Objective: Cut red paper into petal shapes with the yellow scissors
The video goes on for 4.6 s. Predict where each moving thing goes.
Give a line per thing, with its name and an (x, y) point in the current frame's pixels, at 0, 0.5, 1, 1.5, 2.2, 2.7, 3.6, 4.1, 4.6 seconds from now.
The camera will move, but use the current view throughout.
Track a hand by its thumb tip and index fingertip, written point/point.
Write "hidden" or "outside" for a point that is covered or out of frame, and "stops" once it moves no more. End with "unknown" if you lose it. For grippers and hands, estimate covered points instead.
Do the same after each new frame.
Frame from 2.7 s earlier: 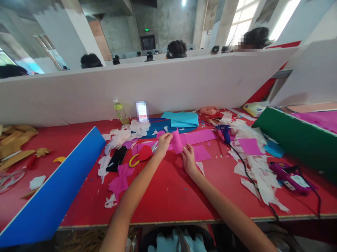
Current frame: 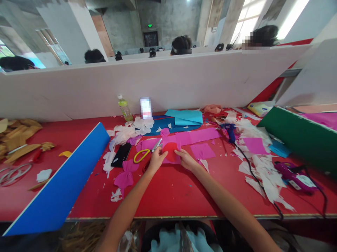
red paper petal: (170, 150) (170, 152) (170, 152) (170, 153) (169, 151) (170, 151) (176, 146) (184, 141) (188, 139)
pink crepe paper piece: (171, 157) (171, 158) (171, 158) (171, 158) (170, 158) (170, 158) (174, 149) (183, 140) (186, 139)
left hand: (167, 152)/(164, 153) (166, 151)/(162, 155) (166, 151)/(162, 155) (166, 151)/(164, 154) (167, 152)/(164, 155) (166, 152)/(165, 153) (154, 151)/(153, 152) (152, 160)/(147, 151) (154, 156)/(146, 150)
right hand: (174, 151)/(172, 151) (175, 152)/(172, 152) (175, 152)/(173, 153) (174, 152)/(173, 154) (175, 151)/(173, 152) (174, 152)/(173, 153) (180, 146)/(185, 152) (188, 143)/(189, 148) (191, 142)/(192, 146)

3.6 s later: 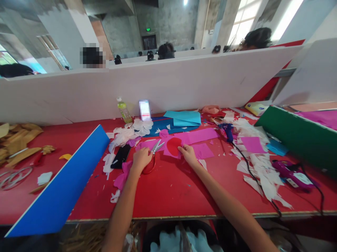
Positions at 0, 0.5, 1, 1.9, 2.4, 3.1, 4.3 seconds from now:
yellow-handled scissors: (152, 153) (151, 155) (150, 153) (165, 154) (168, 153) (169, 153) (167, 151)
red paper petal: (174, 146) (182, 141) (186, 139) (184, 130) (184, 131) (183, 131) (180, 132)
pink crepe paper piece: (173, 150) (181, 141) (184, 139) (181, 128) (180, 128) (180, 129) (176, 130)
left hand: (153, 152)/(152, 153) (151, 162)/(146, 153) (153, 157)/(145, 151) (165, 161)/(168, 158) (167, 162)/(171, 155) stops
right hand: (178, 147)/(184, 152) (186, 144)/(188, 148) (190, 142)/(191, 146) (187, 136)/(186, 142) (186, 137)/(185, 143) (185, 138)/(186, 145) (182, 139)/(183, 146)

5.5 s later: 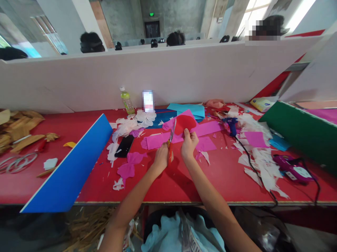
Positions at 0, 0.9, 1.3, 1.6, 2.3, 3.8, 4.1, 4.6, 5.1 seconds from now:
yellow-handled scissors: (171, 141) (168, 141) (165, 139) (162, 138) (161, 138) (175, 146) (174, 146) (174, 146) (168, 140)
red paper petal: (185, 125) (181, 126) (181, 126) (180, 127) (185, 134) (189, 131) stops
pink crepe paper piece: (181, 122) (180, 120) (181, 120) (180, 120) (187, 140) (188, 123) stops
left hand: (168, 151)/(171, 146) (166, 148)/(169, 145) (165, 144)/(165, 144) (160, 146)/(163, 140) (161, 144)/(159, 138) (172, 153)/(173, 149) (172, 154)/(173, 150) (171, 153)/(172, 152) (165, 150)/(168, 140)
right hand: (187, 130)/(187, 136) (184, 130)/(182, 133) (185, 130)/(184, 134) (184, 130)/(186, 135) (190, 135)/(192, 139) stops

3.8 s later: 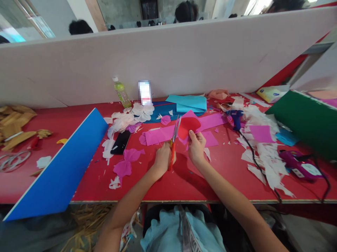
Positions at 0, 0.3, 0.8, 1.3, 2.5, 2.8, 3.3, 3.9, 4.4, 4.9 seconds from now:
yellow-handled scissors: (173, 142) (173, 143) (173, 143) (166, 136) (167, 139) (167, 139) (167, 139) (165, 137) (162, 135) (164, 136)
red paper petal: (189, 127) (188, 127) (188, 127) (186, 127) (182, 129) stops
pink crepe paper piece: (189, 118) (188, 118) (188, 118) (187, 118) (181, 122) stops
left hand: (171, 150)/(172, 145) (170, 151)/(172, 147) (170, 150)/(170, 148) (163, 147)/(166, 137) (164, 146)/(166, 141) (163, 146)/(165, 142) (165, 145)/(165, 144) (164, 143)/(163, 142) (160, 143)/(160, 135) (161, 145)/(163, 136)

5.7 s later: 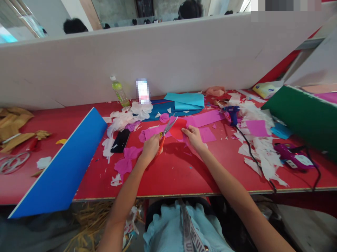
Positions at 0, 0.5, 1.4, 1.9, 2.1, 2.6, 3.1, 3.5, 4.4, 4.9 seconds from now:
red paper petal: (178, 127) (178, 128) (179, 127) (176, 131) (176, 131) (176, 132) (177, 131) (176, 133) (177, 139) (177, 139)
pink crepe paper piece: (185, 139) (187, 139) (188, 138) (186, 140) (186, 140) (187, 139) (188, 139) (187, 141) (189, 145) (189, 145)
left hand: (160, 143)/(162, 135) (160, 142)/(162, 138) (160, 139)/(161, 138) (159, 142)/(162, 133) (160, 143)/(162, 134) (160, 143)/(161, 138) (161, 140)/(161, 140) (158, 142)/(159, 132) (159, 145)/(162, 140) (159, 145)/(160, 144)
right hand: (182, 129)/(183, 132) (182, 129)/(186, 133) (184, 128)/(188, 132) (181, 131)/(188, 135) (182, 131)/(189, 134) (182, 130)/(190, 134) (184, 130)/(192, 133) (182, 132)/(189, 136) (183, 136)/(190, 138) (183, 137)/(191, 137)

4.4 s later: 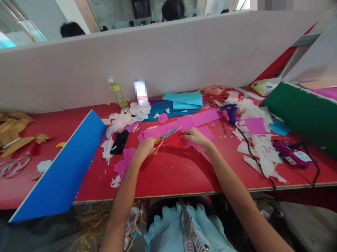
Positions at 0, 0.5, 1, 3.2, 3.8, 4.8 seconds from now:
yellow-handled scissors: (162, 139) (162, 139) (155, 134) (148, 141) (148, 141) (153, 131)
red paper petal: (175, 139) (175, 139) (176, 139) (166, 136) (169, 135) (176, 128)
pink crepe paper piece: (187, 144) (188, 144) (188, 145) (168, 141) (169, 139) (176, 132)
left hand: (157, 146)/(161, 141) (158, 145)/(159, 145) (153, 140)/(155, 134) unknown
right hand: (181, 136)/(188, 137) (181, 137)/(189, 137) (181, 137)/(188, 137) (170, 138)/(171, 142) (173, 135)/(175, 140) (180, 129)/(180, 133)

